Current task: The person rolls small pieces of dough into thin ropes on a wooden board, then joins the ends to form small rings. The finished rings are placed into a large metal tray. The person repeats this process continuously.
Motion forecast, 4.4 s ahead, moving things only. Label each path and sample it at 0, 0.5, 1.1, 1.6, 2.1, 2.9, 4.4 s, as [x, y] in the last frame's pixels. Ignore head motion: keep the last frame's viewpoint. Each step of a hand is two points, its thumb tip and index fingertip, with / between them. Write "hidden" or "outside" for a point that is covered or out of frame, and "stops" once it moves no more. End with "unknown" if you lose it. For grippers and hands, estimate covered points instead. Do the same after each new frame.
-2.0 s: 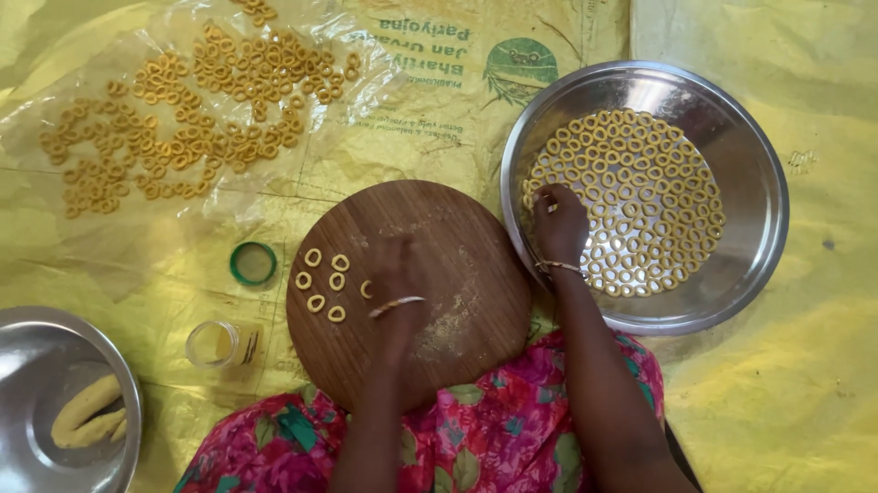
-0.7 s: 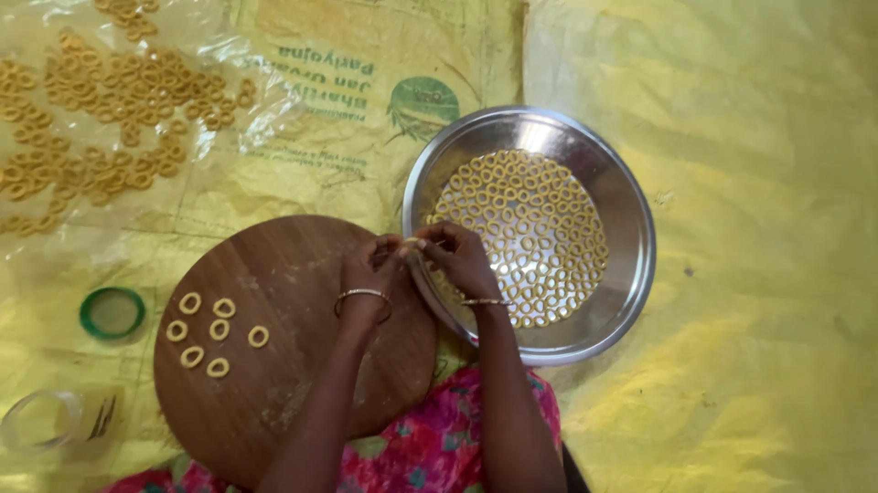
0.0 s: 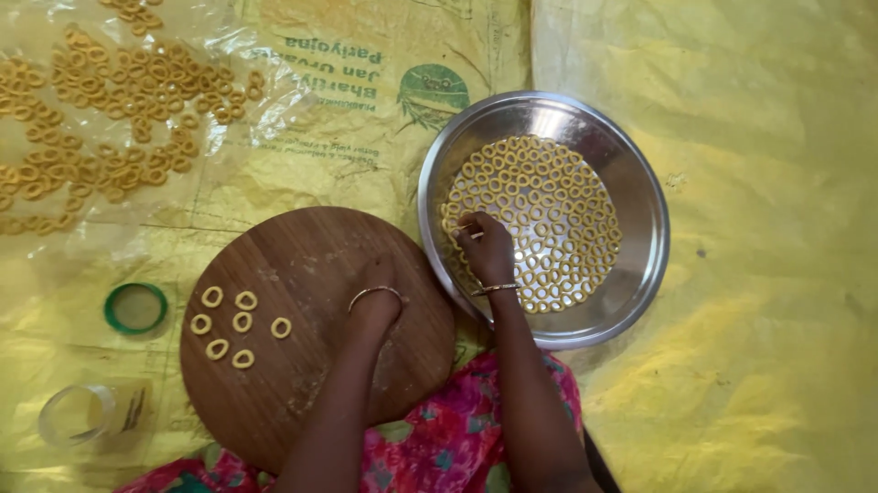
left hand: [396, 295]/[390, 260] [388, 257]/[396, 268] [396, 277]/[390, 260] [392, 278]/[388, 262] [382, 258]/[393, 276] [383, 258]/[394, 274] [423, 254]/[404, 210]

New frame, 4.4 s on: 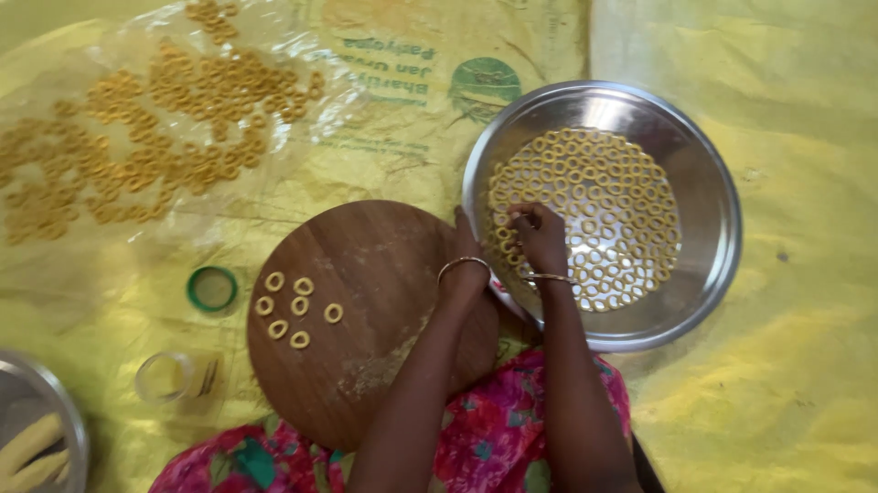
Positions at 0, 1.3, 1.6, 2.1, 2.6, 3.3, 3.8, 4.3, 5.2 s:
small yellow dough ring: [333, 314] [438, 247] [506, 210] hidden hidden hidden hidden hidden hidden
small yellow dough ring: [303, 286] [303, 286] [303, 286] [303, 286] [303, 286] [289, 290] [405, 257] [427, 249] hidden
left hand: [476, 245]/[460, 201] [435, 243]/[427, 239] [426, 256]/[416, 248] [435, 270]/[429, 258] [433, 268]/[430, 257] [288, 295]/[285, 279] [398, 256]/[390, 245] [423, 257]/[400, 231] [430, 282]/[419, 261]
right hand: [517, 216]/[513, 212] [446, 245]/[442, 245] [502, 209]/[505, 208] [494, 218]/[499, 217] [498, 217]/[499, 215] [503, 201]/[503, 197] [424, 246]/[419, 239] [441, 240]/[439, 241] [491, 232]/[494, 232]

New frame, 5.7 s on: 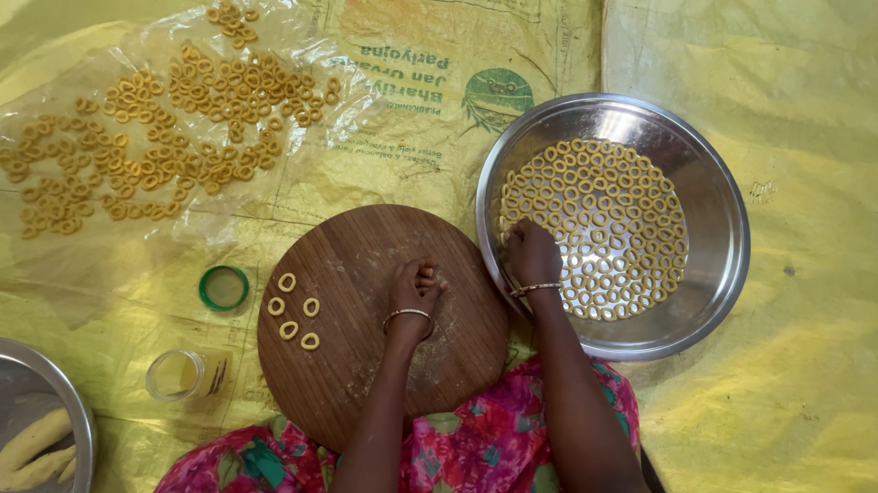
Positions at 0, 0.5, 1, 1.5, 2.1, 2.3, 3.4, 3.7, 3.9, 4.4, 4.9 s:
small yellow dough ring: [310, 307] [310, 307] [310, 307] [314, 298] [460, 242] [529, 223] hidden hidden hidden hidden hidden
small yellow dough ring: [287, 282] [287, 282] [287, 282] [287, 282] [287, 282] [287, 282] [287, 282] [287, 282] [287, 282] [286, 283] [373, 260]
left hand: [445, 285]/[436, 264] [523, 301]/[482, 265] [409, 278]/[396, 254] [309, 300]/[304, 289] [446, 258]/[435, 242] [433, 271]/[423, 257] [433, 271]/[430, 264] [423, 264]/[430, 264] [417, 217]/[393, 205] [277, 287]/[273, 273] [368, 262]/[358, 249]
right hand: [508, 235]/[513, 235] [535, 214]/[532, 217] [527, 209]/[522, 210] [508, 210]/[504, 207] [479, 237]/[477, 234] [520, 222]/[524, 222] [509, 231]/[511, 228] [516, 221]/[519, 221] [524, 218]/[526, 216] [521, 211]/[522, 209] [462, 239]/[458, 235]

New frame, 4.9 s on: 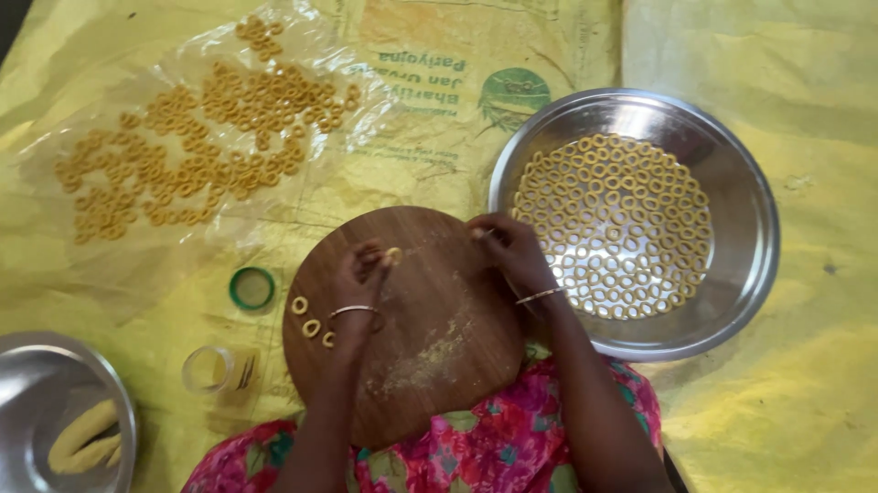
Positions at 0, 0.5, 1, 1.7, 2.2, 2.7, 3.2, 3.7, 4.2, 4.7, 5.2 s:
small yellow dough ring: [392, 256] [447, 241] [450, 243] hidden hidden hidden hidden hidden hidden hidden hidden
small yellow dough ring: [299, 305] [299, 305] [299, 305] [299, 305] [299, 305] [299, 305] [299, 305] [299, 305] [292, 306] [392, 267] hidden
left hand: [388, 258]/[379, 246] [431, 246]/[429, 240] [443, 239]/[442, 232] [458, 265]/[451, 255] [458, 271]/[456, 256] [458, 270]/[458, 256] [531, 304]/[488, 264] [487, 245]/[469, 219] [283, 302]/[278, 291] [389, 273]/[381, 260] [456, 254]/[448, 246]
right hand: [480, 234]/[476, 230] [476, 240]/[473, 238] [493, 227]/[488, 223] [537, 240]/[543, 238] [530, 250]/[534, 246] [534, 248]/[531, 246] [534, 247]/[531, 244] [550, 224]/[548, 220] [534, 218]/[532, 214] [466, 245]/[462, 235] [516, 221]/[519, 216]

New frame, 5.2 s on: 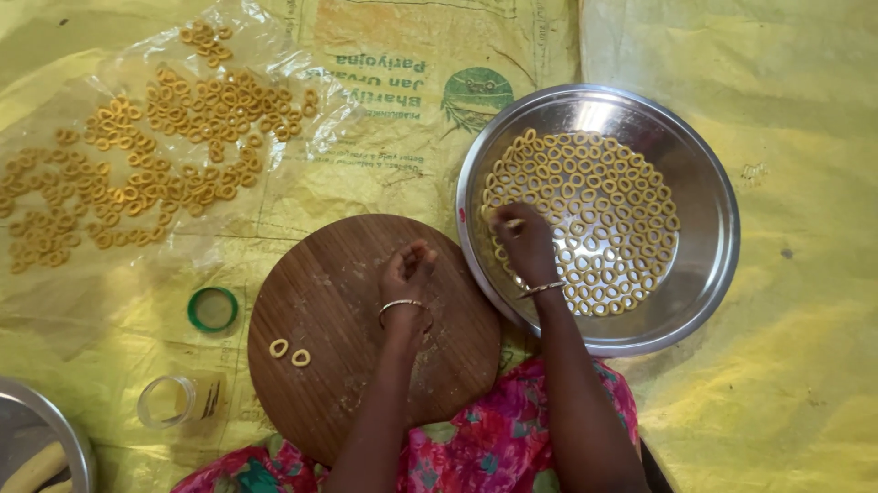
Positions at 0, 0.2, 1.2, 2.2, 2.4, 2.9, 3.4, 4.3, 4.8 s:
small yellow dough ring: [279, 348] [279, 348] [279, 348] [389, 280] [433, 267] hidden hidden hidden hidden
left hand: [433, 256]/[425, 248] [437, 270]/[434, 262] [449, 277]/[448, 267] [384, 277]/[379, 267] [430, 266]/[425, 257] [404, 286]/[402, 279] [422, 291]/[419, 283] [505, 290]/[466, 245] [336, 313]/[338, 291]
right hand: [493, 219]/[495, 214] [512, 227]/[520, 226] [507, 225]/[508, 221] [444, 253]/[437, 251] [441, 264]/[440, 263] [506, 244]/[511, 243] [500, 248]/[503, 244] [511, 232]/[510, 229] [509, 222]/[509, 219]

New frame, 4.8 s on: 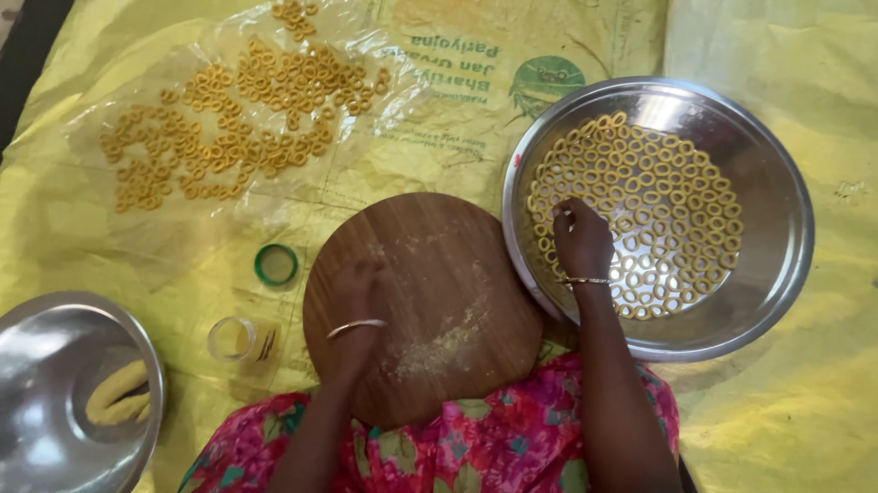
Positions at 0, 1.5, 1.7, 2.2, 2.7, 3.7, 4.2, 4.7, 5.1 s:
large round metal tray: [657, 219] [657, 219] [657, 219] [657, 219] [657, 219] [657, 219] [657, 219] [659, 237] [670, 246]
small yellow dough ring: hidden [353, 303] [429, 262] [492, 231] [563, 217] hidden hidden hidden hidden
left hand: [378, 282]/[382, 262] [353, 303]/[347, 291] [418, 264]/[414, 254] [475, 234]/[474, 227] [459, 257]/[465, 253] unknown
right hand: [558, 212]/[558, 210] [504, 220]/[501, 213] [499, 223]/[490, 221] [504, 231]/[493, 235] [558, 214]/[563, 212] [533, 228]/[532, 224] [556, 215]/[554, 209] [569, 210]/[564, 204] [556, 213]/[552, 207]

